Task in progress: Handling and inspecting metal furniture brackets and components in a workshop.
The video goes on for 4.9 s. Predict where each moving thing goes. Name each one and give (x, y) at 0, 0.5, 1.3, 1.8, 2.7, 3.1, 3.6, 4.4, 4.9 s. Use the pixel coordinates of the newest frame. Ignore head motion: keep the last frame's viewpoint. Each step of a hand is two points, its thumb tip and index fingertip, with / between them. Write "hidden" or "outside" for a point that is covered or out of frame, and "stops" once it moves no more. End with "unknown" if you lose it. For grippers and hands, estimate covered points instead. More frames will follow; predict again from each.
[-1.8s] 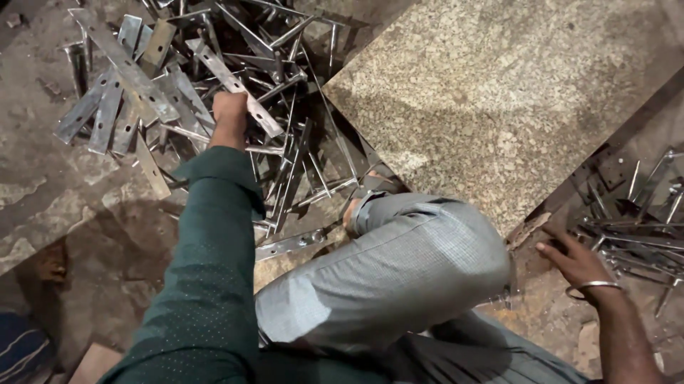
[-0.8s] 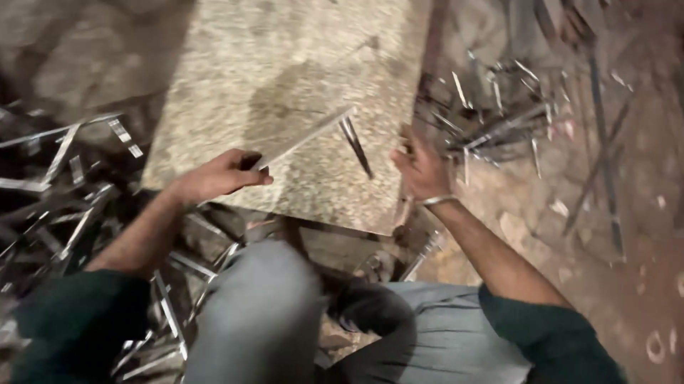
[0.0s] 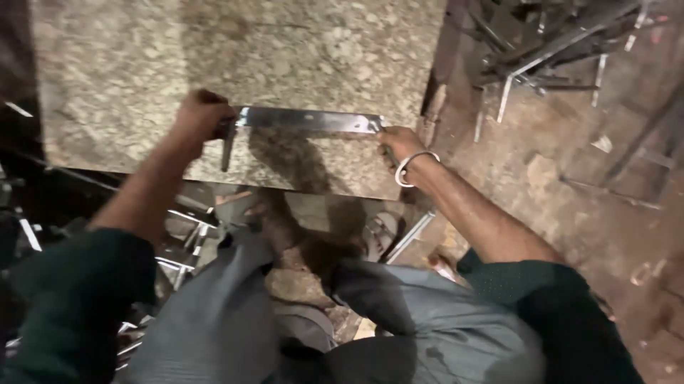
steel bracket with two legs: (310, 121) (304, 112) (288, 89) (289, 90) (272, 92) (269, 95) (263, 85) (272, 75) (272, 75)
left hand: (233, 110)/(229, 107) (234, 107)/(241, 120) (211, 91)/(225, 99) (222, 95)/(212, 107) (203, 101)/(209, 112) (200, 101)/(198, 108) (189, 93)/(190, 96) (228, 175)/(215, 150) (227, 177)/(218, 154)
right hand: (377, 134)/(375, 137) (375, 137)/(373, 138) (370, 133)/(373, 104) (366, 130)/(370, 108) (349, 87)/(349, 101) (342, 101)/(349, 93) (341, 119)/(346, 119) (345, 176)/(348, 140) (351, 173)/(355, 143)

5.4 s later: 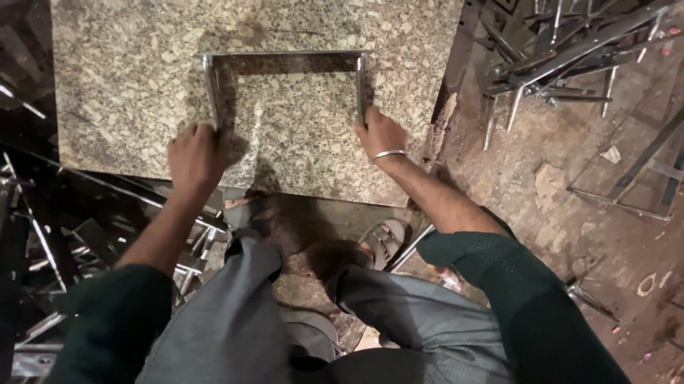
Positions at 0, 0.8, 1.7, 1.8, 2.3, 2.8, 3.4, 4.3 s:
steel bracket with two legs: (283, 54) (284, 50) (300, 59) (300, 59) (303, 60) (298, 69) (302, 165) (309, 160)
left hand: (228, 134)/(212, 138) (226, 136)/(214, 133) (243, 138)/(228, 135) (243, 138)/(229, 136) (246, 136)/(232, 136) (247, 157)/(230, 161) (226, 94)/(210, 109) (223, 116)/(228, 92)
right hand: (354, 125)/(370, 117) (358, 127)/(368, 123) (369, 140)/(380, 122) (370, 140)/(379, 124) (368, 138)/(384, 131) (377, 140)/(389, 139) (361, 98)/(371, 80) (385, 102)/(368, 79)

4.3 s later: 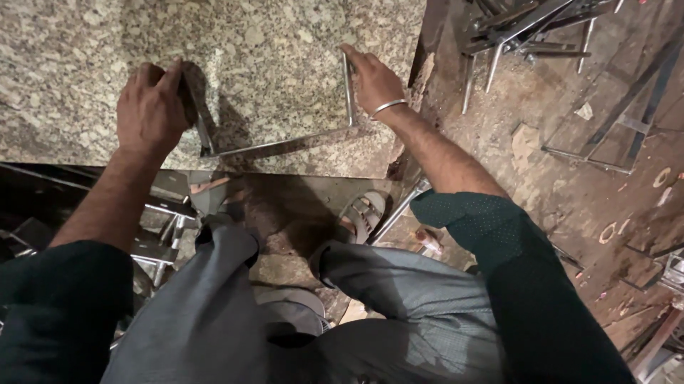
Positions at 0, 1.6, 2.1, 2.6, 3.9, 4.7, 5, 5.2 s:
steel bracket with two legs: (282, 143) (420, 181) (533, 293) (558, 252) hidden hidden hidden hidden
steel bracket with two legs: hidden hidden hidden hidden outside (100, 150) outside outside
right hand: (361, 74)/(342, 46) (465, 197)/(464, 195) (557, 310)/(555, 310) (545, 261)/(562, 270) (383, 114)/(373, 68) (437, 83)/outside (508, 18)/(499, 27) (507, 22)/(498, 30)

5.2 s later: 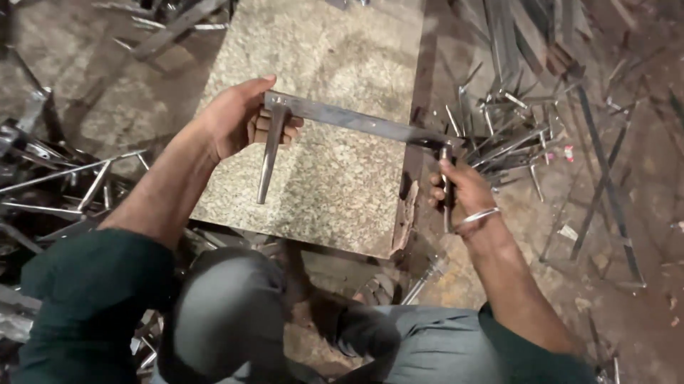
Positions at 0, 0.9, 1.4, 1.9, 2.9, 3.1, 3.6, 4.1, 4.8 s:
steel bracket with two legs: (361, 122) (339, 144) (305, 191) (297, 187) (321, 224) (270, 239) (182, 201) hidden hidden
left hand: (269, 77)/(294, 110) (262, 134)/(272, 139) (243, 170)/(240, 174) (244, 166)/(243, 149) (275, 188)/(277, 184) (250, 208)/(252, 224) (116, 161)/(142, 184) unknown
right hand: (445, 162)/(443, 166) (426, 162)/(416, 153) (371, 212)/(367, 207) (374, 203)/(376, 205) (387, 207)/(390, 209) (397, 180)/(396, 169) (402, 185)/(401, 176) (408, 185)/(406, 175) (414, 179)/(409, 172)

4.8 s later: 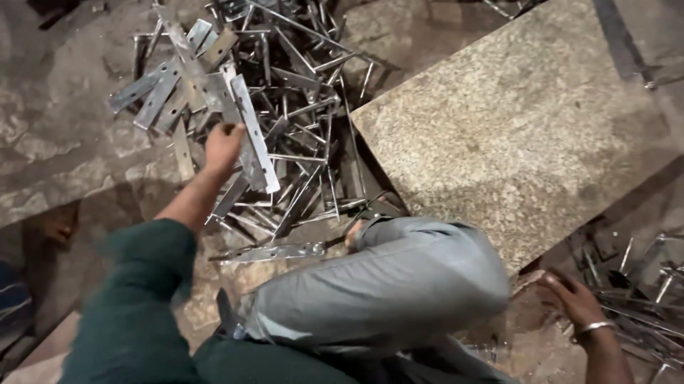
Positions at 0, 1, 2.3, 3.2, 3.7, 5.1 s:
steel bracket with two legs: (239, 133) (255, 132) (261, 163) (526, 195) (486, 214) (500, 181)
left hand: (245, 127)/(234, 126) (249, 144)/(243, 153) (212, 123)/(211, 129) (473, 132)/(469, 153) (437, 177)/(434, 186) (414, 192)/(427, 181)
right hand: (548, 280)/(544, 270) (547, 274)/(545, 267) (546, 284)/(543, 275) (538, 258)/(530, 258) (500, 270)/(496, 271) (480, 280)/(493, 257)

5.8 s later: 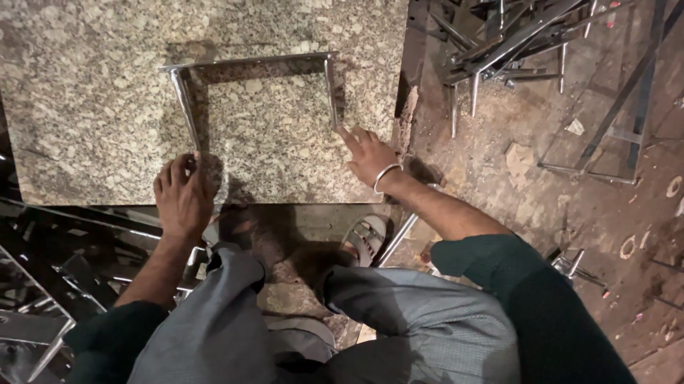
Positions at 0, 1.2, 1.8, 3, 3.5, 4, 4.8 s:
steel bracket with two legs: (250, 61) (285, 126) (397, 176) (291, 110) (235, 68) (231, 65) (231, 65)
steel-headed hammer with metal handle: (398, 239) (414, 199) (486, 219) (444, 202) (415, 201) stops
left hand: (206, 178)/(200, 156) (279, 170)/(262, 173) (385, 193)/(367, 198) (276, 131)/(248, 131) (198, 75)/(190, 75) (196, 173)/(180, 149) (180, 138)/(168, 117)
right hand: (351, 165)/(342, 126) (384, 234)/(390, 237) (441, 243)/(434, 252) (399, 228)/(406, 232) (359, 178)/(365, 159) (315, 163)/(321, 129) (335, 163)/(345, 136)

